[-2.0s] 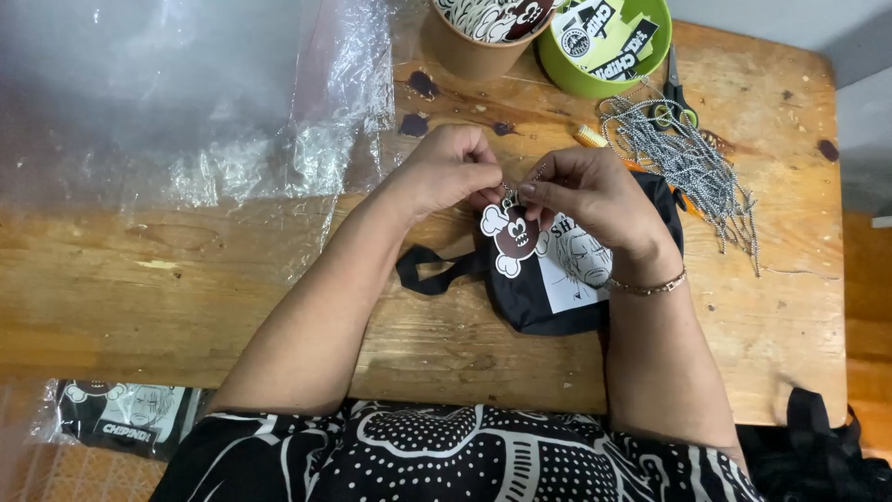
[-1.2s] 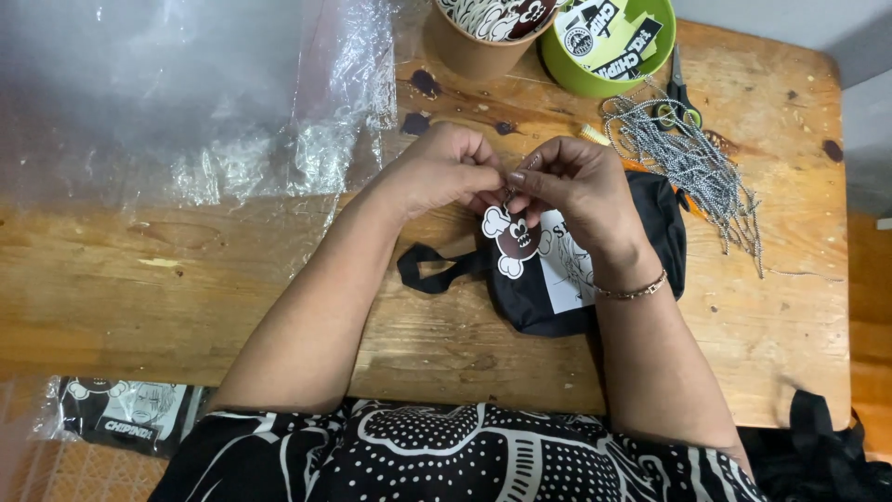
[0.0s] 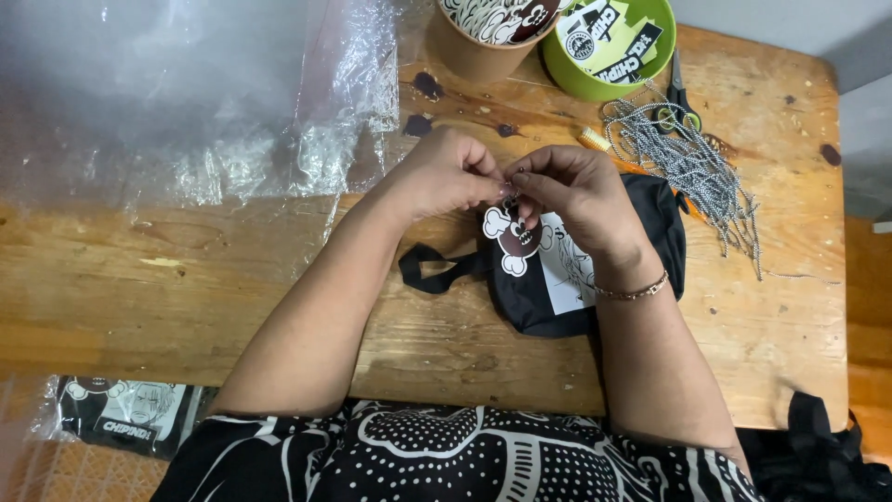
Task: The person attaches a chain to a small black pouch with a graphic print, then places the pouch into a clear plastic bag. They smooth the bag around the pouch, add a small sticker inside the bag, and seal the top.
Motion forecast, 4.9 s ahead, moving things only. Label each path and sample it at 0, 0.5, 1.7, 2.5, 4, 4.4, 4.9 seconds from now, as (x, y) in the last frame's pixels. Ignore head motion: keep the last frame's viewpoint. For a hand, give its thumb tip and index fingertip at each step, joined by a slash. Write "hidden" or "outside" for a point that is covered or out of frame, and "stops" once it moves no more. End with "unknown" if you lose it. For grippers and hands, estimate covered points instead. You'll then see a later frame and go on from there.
black pouch with white graphic print: (577, 259) (577, 260) (571, 269) (572, 267) (588, 260) (574, 260) (557, 256)
skull and crossbones tag with chain: (519, 236) (520, 236) (522, 231) (524, 229) (531, 220) (519, 203) (507, 221)
left hand: (500, 199)/(498, 190) (514, 217)/(517, 208) (507, 182)/(520, 169) (513, 174)/(511, 176) (532, 203)/(495, 193) (506, 206)/(503, 184) (511, 197)/(515, 187)
right hand: (514, 181)/(512, 179) (523, 193)/(527, 184) (529, 176)/(521, 166) (531, 177)/(525, 168) (566, 175)/(559, 162) (560, 210)/(557, 183) (561, 184)/(555, 180)

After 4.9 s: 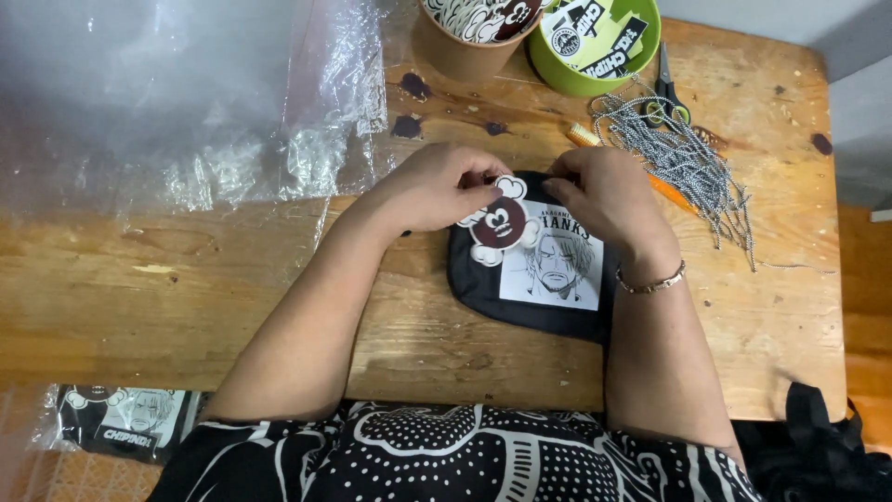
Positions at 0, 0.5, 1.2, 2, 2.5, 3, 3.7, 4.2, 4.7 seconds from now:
black pouch with white graphic print: (549, 254) (506, 246) (520, 274) (532, 270) (542, 261) (546, 262) (543, 251) (544, 251) (497, 243)
skull and crossbones tag with chain: (498, 220) (477, 181) (512, 205) (531, 189) (540, 164) (530, 170) (558, 192) (542, 181) (524, 174)
left hand: (500, 196)/(505, 186) (485, 159)/(476, 151) (499, 234)/(502, 174) (512, 250)/(493, 157) (503, 281)/(499, 156) (522, 275)/(517, 154) (523, 266)/(509, 146) (525, 263)/(527, 174) (481, 226)/(484, 164)
right hand: (552, 182)/(546, 178) (536, 178)/(534, 175) (545, 201)/(545, 183) (528, 218)/(535, 150) (556, 209)/(573, 176) (552, 200)/(548, 157) (574, 183)/(558, 169) (556, 186)/(554, 165) (544, 223)/(547, 186)

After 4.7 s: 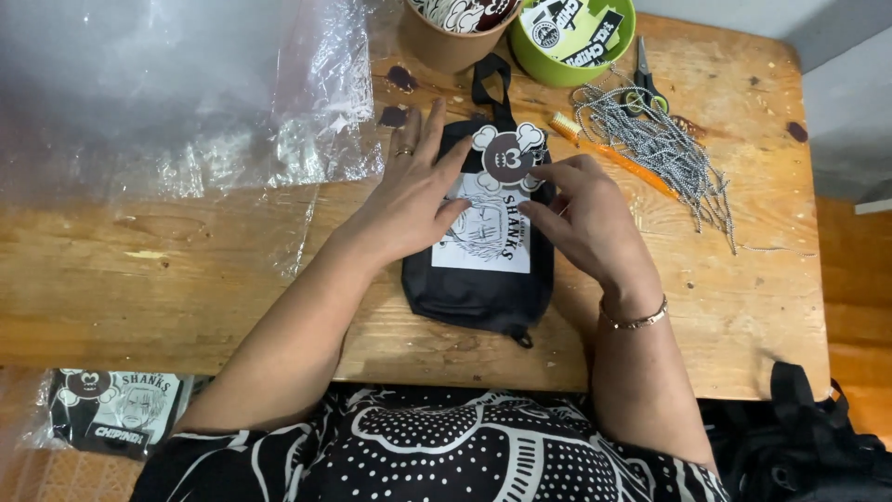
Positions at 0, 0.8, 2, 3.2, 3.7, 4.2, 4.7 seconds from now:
skull and crossbones tag with chain: (507, 158) (510, 153) (519, 173) (513, 168) (512, 163) (503, 165) (498, 156)
left hand: (466, 208)/(468, 149) (523, 239)/(510, 169) (525, 236)/(515, 178) (511, 223)/(502, 163) (505, 220)/(494, 150) (504, 208)/(483, 142) (495, 200)/(483, 131)
right hand: (528, 205)/(530, 169) (533, 157)/(554, 118) (517, 147)/(512, 93) (511, 159)/(517, 159) (521, 165)/(558, 147) (513, 183)/(523, 148) (518, 176)/(519, 165)

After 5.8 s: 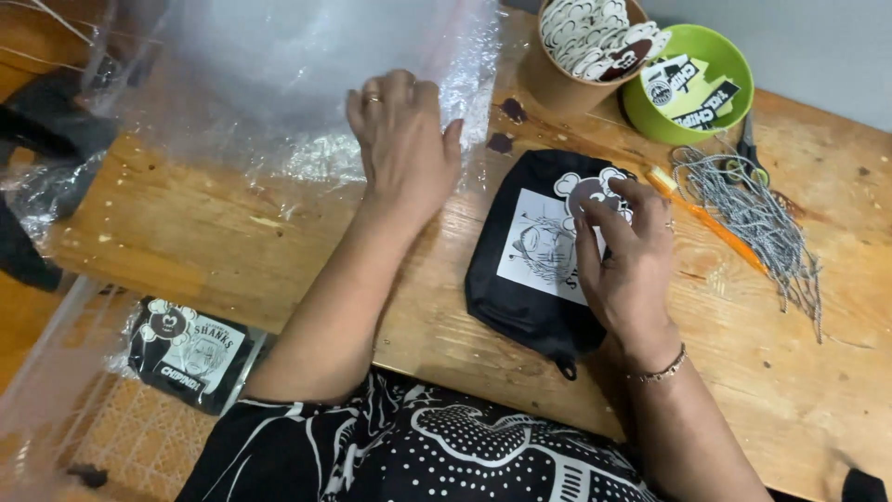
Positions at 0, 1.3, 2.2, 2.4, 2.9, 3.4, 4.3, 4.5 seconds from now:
clear plastic bag: hidden (470, 197) (630, 226) (674, 220) (647, 111) (650, 132) (637, 251) (637, 242)
left hand: (460, 121)/(432, 102) (498, 168)/(476, 166) (444, 148)/(405, 117) (476, 141)/(442, 152) (462, 133)/(479, 130) (481, 158)/(500, 145) (501, 225)/(490, 224) (486, 224)/(478, 161)
right hand: (583, 215)/(583, 195) (566, 177)/(567, 190) (764, 249)/(762, 223) (843, 242)/(833, 228) (833, 175)/(845, 177) (804, 171)/(874, 103) (555, 250)/(546, 239) (579, 236)/(563, 224)

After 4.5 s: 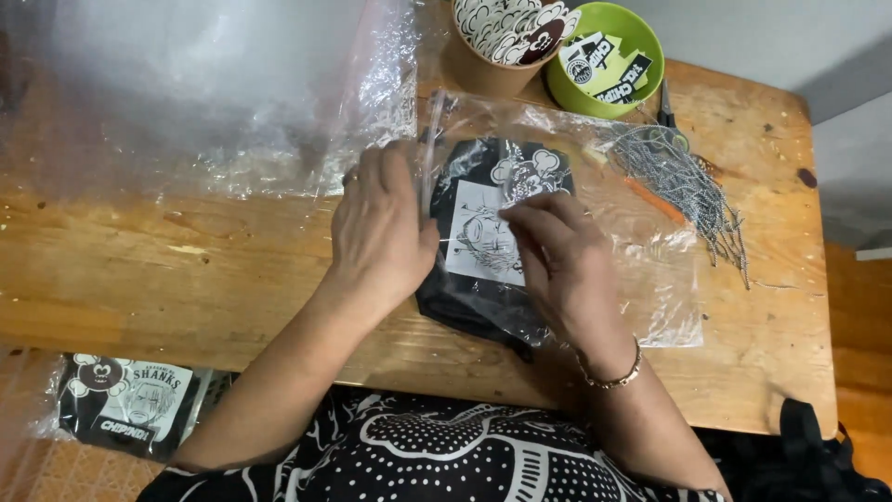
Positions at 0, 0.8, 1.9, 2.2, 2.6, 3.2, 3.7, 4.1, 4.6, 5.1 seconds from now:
black pouch with white graphic print: (493, 237) (493, 237) (493, 237) (493, 237) (514, 241) (650, 263) (619, 323) (557, 328) (545, 320) (521, 292)
skull and crossbones tag with chain: (532, 181) (532, 181) (532, 181) (532, 181) (546, 182) (710, 211) (658, 241) (577, 257) (576, 253) (565, 235)
clear plastic bag: (569, 223) (499, 244) (469, 168) (484, 165) (482, 161) (486, 183) (471, 173) (449, 161) (439, 147) (442, 146)
left hand: (423, 224)/(403, 162) (437, 269)/(438, 269) (419, 216)/(439, 196) (434, 209)/(456, 167) (437, 212)/(456, 180) (452, 229)/(489, 177) (512, 200)/(467, 230) (476, 188)/(460, 201) (498, 186)/(484, 192) (522, 198)/(521, 170)
right hand: (513, 225)/(496, 215) (611, 210)/(644, 176) (513, 71)/(521, 52) (542, 202)/(572, 199) (544, 216)/(557, 197) (707, 255)/(718, 222) (669, 290)/(670, 245) (592, 288)/(595, 257) (592, 292)/(603, 260) (568, 270)/(589, 243)

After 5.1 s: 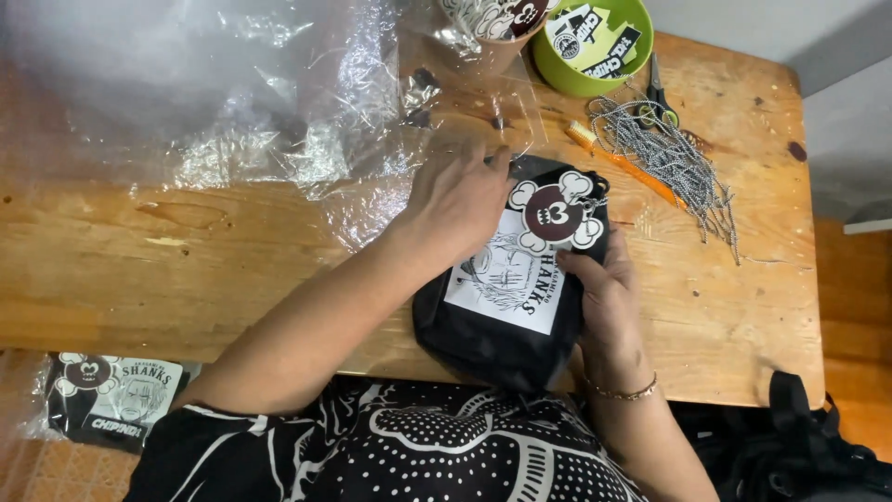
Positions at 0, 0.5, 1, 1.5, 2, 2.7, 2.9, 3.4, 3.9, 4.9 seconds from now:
black pouch with white graphic print: (510, 273) (505, 259) (534, 231) (551, 205) (530, 210) (522, 207) (525, 209) (522, 205) (523, 206) (490, 195)
skull and crossbones tag with chain: (553, 213) (553, 212) (588, 205) (617, 190) (577, 179) (571, 183) (569, 182) (569, 166) (574, 164) (553, 151)
clear plastic bag: (425, 125) (453, 126) (482, 114) (498, 122) (442, 133) (446, 141) (450, 142) (447, 139) (449, 140) (428, 124)
left hand: (510, 178)/(508, 149) (509, 207)/(554, 156) (427, 241)/(426, 213) (458, 299)/(454, 277) (516, 194)/(503, 177) (537, 196)/(540, 146) (535, 198)/(538, 146) (540, 205)/(539, 153) (545, 221)/(541, 174) (544, 205)/(550, 183)
right hand: (557, 250)/(578, 221) (547, 236)/(565, 202) (580, 231)/(602, 212) (604, 219)/(630, 200) (565, 202)/(576, 192) (600, 222)/(599, 211) (590, 212)/(592, 209) (577, 205)/(576, 198) (580, 210)/(603, 199) (541, 246)/(554, 226)

